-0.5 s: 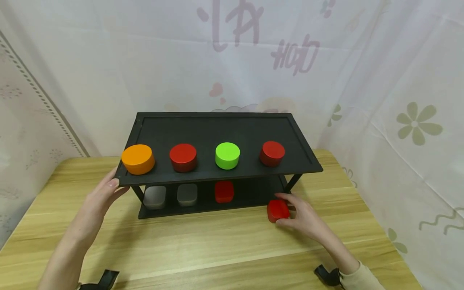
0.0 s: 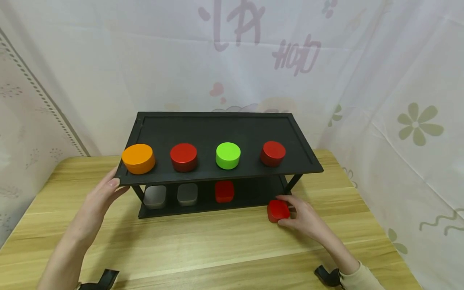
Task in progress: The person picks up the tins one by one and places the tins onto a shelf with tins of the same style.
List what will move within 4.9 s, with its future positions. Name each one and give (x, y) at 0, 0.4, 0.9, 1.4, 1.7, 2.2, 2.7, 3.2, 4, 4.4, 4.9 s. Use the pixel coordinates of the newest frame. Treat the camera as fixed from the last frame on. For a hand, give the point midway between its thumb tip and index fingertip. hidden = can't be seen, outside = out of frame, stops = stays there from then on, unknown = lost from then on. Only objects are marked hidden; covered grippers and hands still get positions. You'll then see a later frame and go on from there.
red square tin: (278, 211) (278, 211) (278, 205) (276, 200) (275, 196) (270, 191) (267, 188) stops
right hand: (272, 211) (273, 211) (272, 206) (270, 199) (268, 196) (264, 191) (262, 188) stops

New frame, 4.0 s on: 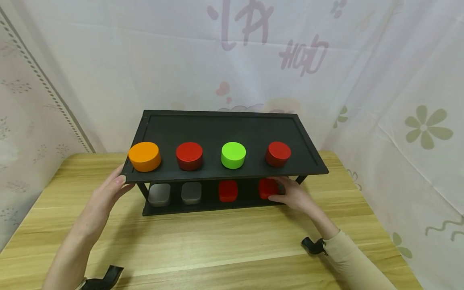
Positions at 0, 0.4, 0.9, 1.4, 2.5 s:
left hand: (122, 170) (122, 170) (122, 170) (123, 168) (120, 185)

